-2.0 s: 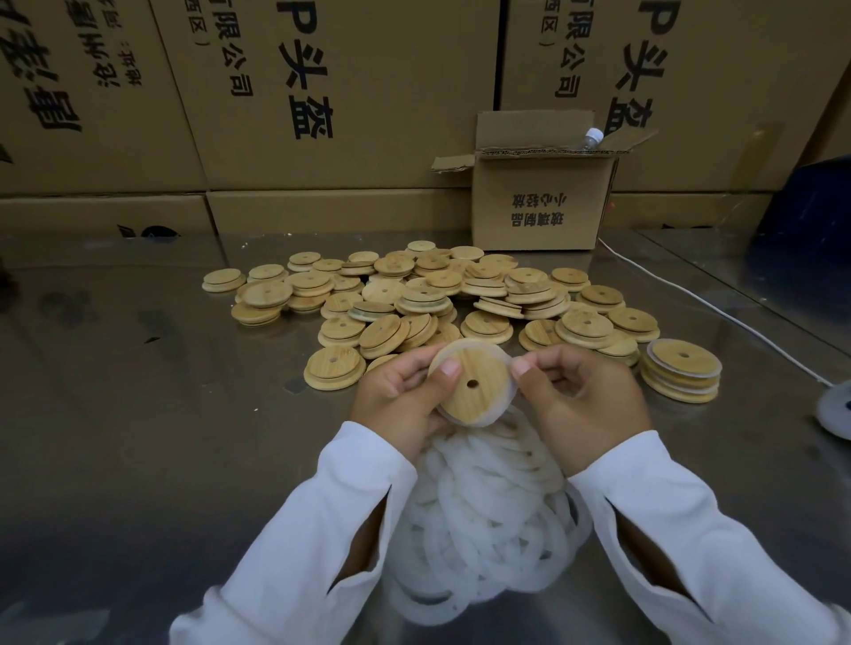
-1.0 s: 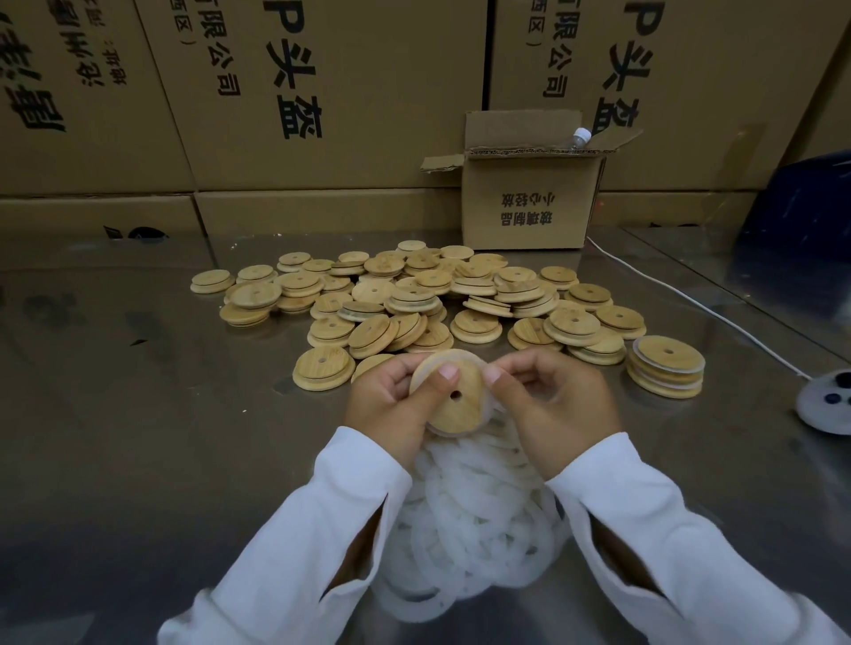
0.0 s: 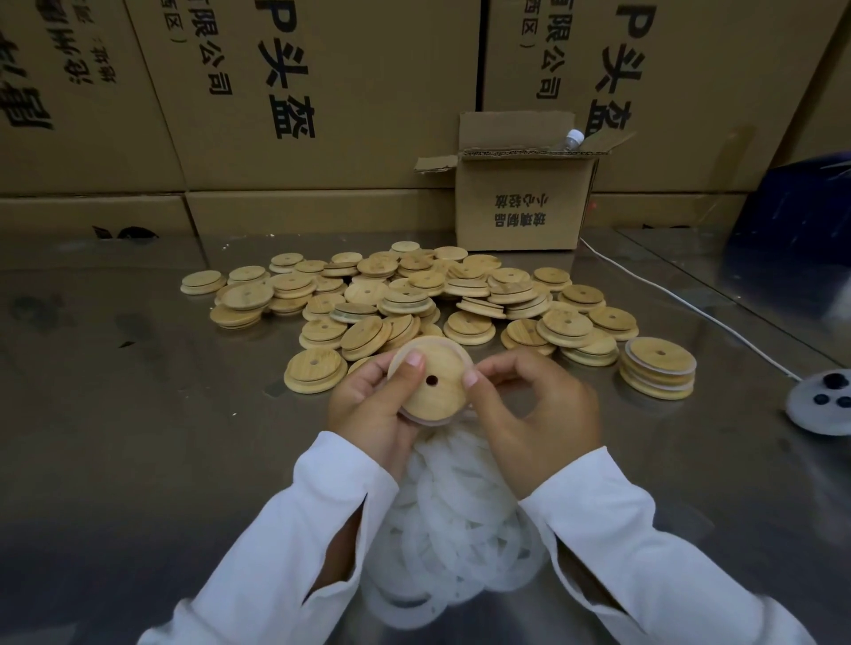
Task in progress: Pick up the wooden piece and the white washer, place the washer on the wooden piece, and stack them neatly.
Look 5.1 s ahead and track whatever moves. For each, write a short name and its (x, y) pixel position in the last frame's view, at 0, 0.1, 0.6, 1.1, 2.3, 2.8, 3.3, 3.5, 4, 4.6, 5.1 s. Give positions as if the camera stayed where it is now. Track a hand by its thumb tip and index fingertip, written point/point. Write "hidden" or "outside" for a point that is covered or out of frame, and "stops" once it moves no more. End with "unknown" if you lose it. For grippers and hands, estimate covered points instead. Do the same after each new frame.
round wooden lid: (431, 380) (437, 383) (446, 391) (437, 385) (485, 379) (672, 337) (666, 340) stops
white silicone washer: (431, 382) (437, 384) (446, 393) (439, 386) (487, 380) (675, 341) (665, 344) stops
round wooden lid: (566, 326) (566, 326) (566, 326) (566, 326) (566, 326) (566, 326) (566, 326) (566, 326) (541, 316) (413, 382) (415, 372)
left hand: (423, 358)/(434, 346) (429, 361)/(439, 347) (441, 370)/(442, 352) (428, 365)/(429, 349) (436, 368)/(425, 344) (426, 363)/(425, 348) (423, 364)/(429, 354) (422, 364)/(427, 352) (412, 359)/(425, 351) (413, 350)/(425, 350) (408, 346)/(421, 336)
right hand: (464, 373)/(467, 376) (471, 370)/(471, 378) (484, 365)/(485, 376) (480, 369)/(478, 363) (508, 361)/(509, 357) (699, 336)/(689, 349) (738, 312)/(754, 298) (583, 299)/(594, 283) (522, 314)/(555, 292) (481, 380)/(479, 367) (488, 401)/(488, 407)

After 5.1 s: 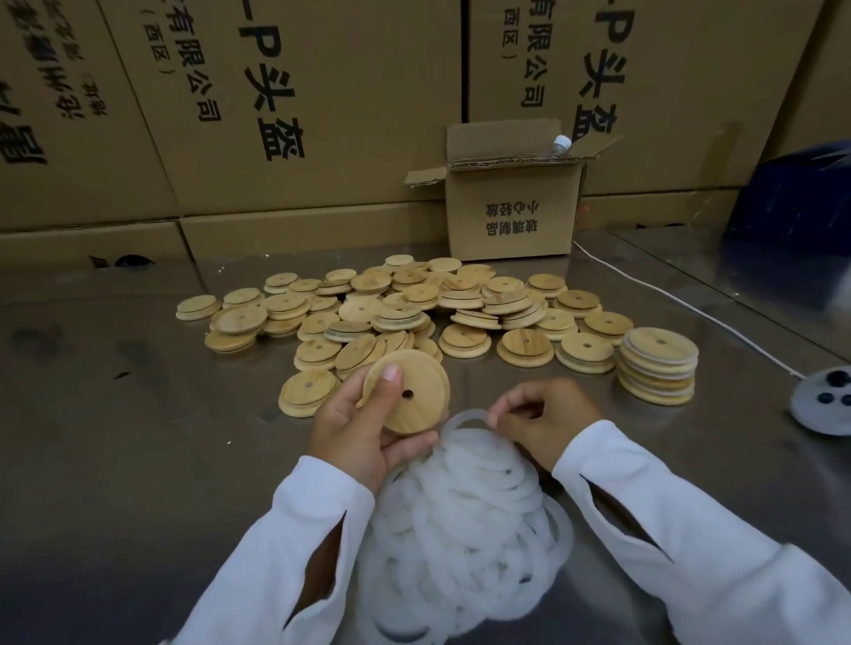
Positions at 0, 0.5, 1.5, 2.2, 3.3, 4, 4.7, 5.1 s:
round wooden lid: (407, 392) (427, 393) (443, 415) (439, 412) (425, 395) (437, 404) (443, 410) (440, 411)
white silicone washer: (472, 432) (428, 427) (441, 409) (436, 405) (427, 388) (440, 403) (444, 411) (442, 411)
left hand: (397, 367)/(412, 355) (398, 364)/(427, 369) (448, 408)/(459, 381) (418, 380)/(445, 382) (403, 373)/(428, 372) (426, 389)/(436, 375) (465, 421)/(442, 376) (448, 398)/(446, 381)
right hand: (485, 416)/(485, 422) (445, 393)/(448, 395) (460, 378)/(461, 382) (468, 373)/(466, 386) (455, 386)/(464, 400) (468, 375)/(474, 385) stops

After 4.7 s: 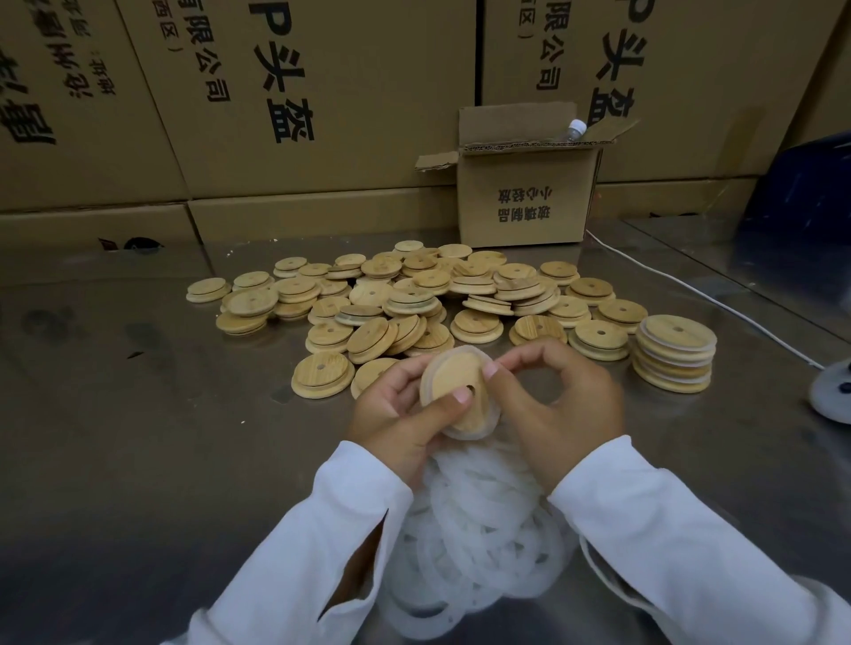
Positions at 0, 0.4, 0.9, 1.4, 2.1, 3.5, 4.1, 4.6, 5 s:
round wooden lid: (461, 391) (458, 392) (451, 389) (461, 389) (450, 385) stops
white silicone washer: (461, 392) (460, 392) (452, 389) (462, 390) (454, 385) stops
left hand: (482, 403)/(459, 359) (466, 379)/(463, 363) (446, 372)/(453, 359) (464, 387)/(462, 361) (449, 378)/(452, 348) (431, 367)/(429, 347) (431, 373)/(432, 353) (433, 373)/(436, 353) (436, 372)/(440, 350)

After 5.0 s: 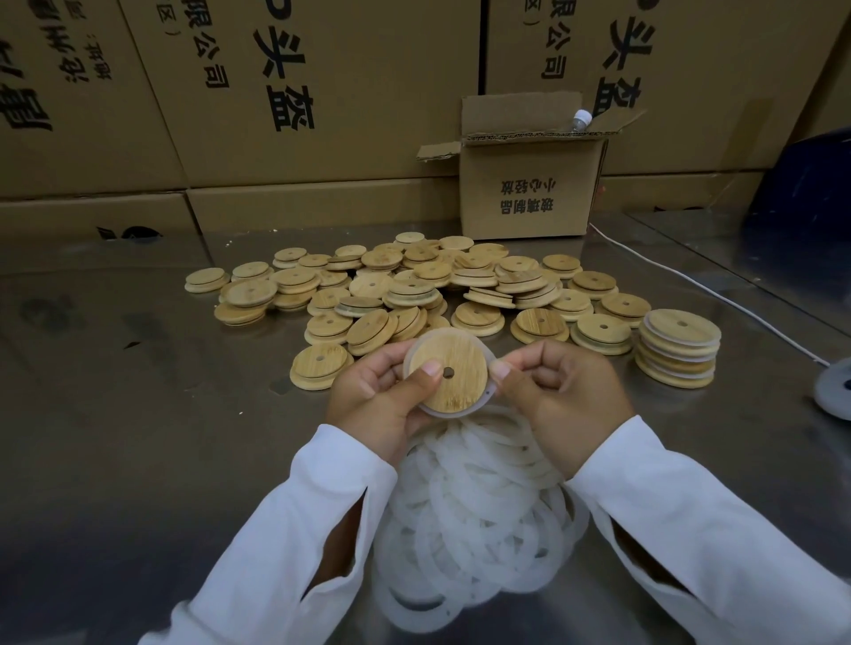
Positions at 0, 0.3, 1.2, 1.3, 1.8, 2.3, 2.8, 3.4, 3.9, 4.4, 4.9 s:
round wooden lid: (448, 372) (445, 369) (674, 290) (710, 297) (689, 314) stops
white silicone washer: (449, 374) (445, 370) (674, 295) (710, 302) (688, 318) stops
round wooden lid: (540, 324) (540, 324) (540, 324) (540, 324) (540, 324) (533, 329) (523, 329) (417, 368) (408, 369) (405, 368) (401, 367)
white silicone washer: hidden hidden hidden hidden hidden hidden hidden hidden hidden (502, 415) (462, 378)
left hand: (437, 365)/(440, 342) (435, 363)/(436, 339) (445, 369)/(456, 344) (444, 368)/(456, 344) (445, 371)/(457, 347) (431, 365)/(438, 363) (427, 367)/(435, 368) (393, 341)/(427, 336) (393, 341)/(415, 333) (380, 342)/(404, 336) (380, 346)/(403, 340)
right hand: (488, 362)/(487, 371) (484, 363)/(488, 366) (697, 279)/(705, 288) (729, 281)/(743, 296) (709, 304)/(713, 330) (512, 337)/(514, 309) (510, 329)/(518, 295) (390, 400)/(393, 325) (504, 386)/(509, 399) (512, 387)/(511, 395) (479, 346)/(480, 331)

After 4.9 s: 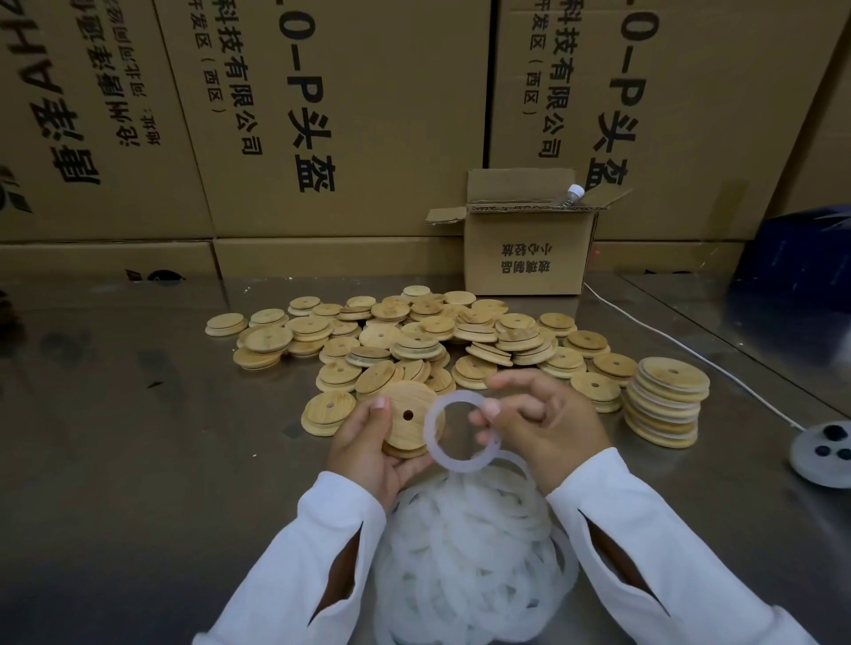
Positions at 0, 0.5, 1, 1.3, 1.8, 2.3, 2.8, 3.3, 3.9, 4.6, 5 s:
round wooden lid: (407, 418) (460, 447) (465, 451) (462, 442) (456, 437) (459, 440) (458, 441) (447, 423) (446, 438) (437, 435) (437, 439)
white silicone washer: (463, 431) (460, 443) (463, 443) (463, 436) (459, 430) (463, 429) (461, 431) (451, 419) (452, 438) (444, 434) (443, 440)
left hand: (389, 397)/(410, 393) (464, 446)/(468, 417) (469, 443)/(476, 416) (455, 435)/(467, 411) (440, 428)/(461, 408) (451, 428)/(464, 406) (442, 430)/(460, 407) (435, 417)/(450, 396) (447, 427)/(448, 397) (429, 410)/(439, 396) (440, 419)/(440, 402)
right hand: (478, 402)/(480, 388) (471, 404)/(469, 407) (469, 405)/(477, 415) (480, 398)/(478, 412) (483, 398)/(481, 409) (493, 392)/(495, 405) (485, 397)/(486, 410) (479, 399)/(477, 408) (475, 406)/(475, 417) (473, 406)/(473, 418) (459, 422)/(470, 422)

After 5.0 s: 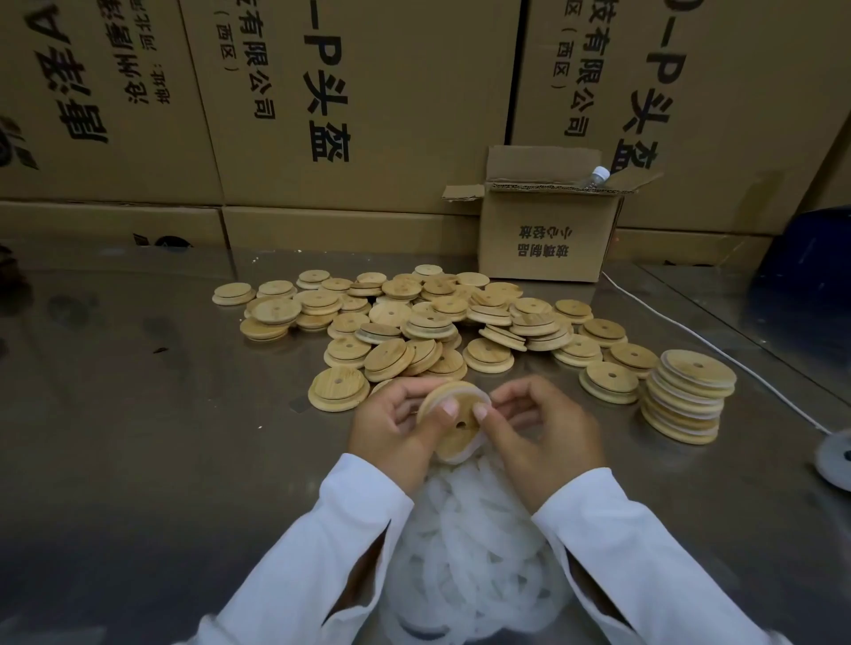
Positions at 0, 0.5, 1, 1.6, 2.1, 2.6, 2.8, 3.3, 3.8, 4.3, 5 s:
round wooden lid: (453, 422) (456, 430) (463, 432) (451, 419) (455, 420) (449, 413) (442, 405) (451, 407) (449, 404) (447, 404) (621, 416)
white silicone washer: (456, 423) (458, 430) (466, 432) (451, 420) (456, 420) (449, 413) (442, 405) (453, 407) (449, 404) (447, 406) (621, 419)
left hand: (454, 401)/(455, 384) (469, 411)/(483, 398) (472, 414)/(484, 402) (449, 394)/(463, 395) (457, 395)/(466, 390) (467, 384)/(461, 386) (449, 382)/(451, 378) (448, 385)/(459, 384) (443, 383)/(458, 376) (444, 381)/(458, 381) (420, 377)/(428, 372)
right hand: (474, 405)/(486, 406) (479, 398)/(484, 412) (490, 394)/(494, 406) (475, 400)/(480, 409) (494, 391)/(494, 403) (480, 392)/(485, 401) (470, 399)/(478, 408) (485, 394)/(489, 407) (480, 399)/(480, 405) (477, 402)/(482, 397) (644, 408)/(641, 428)

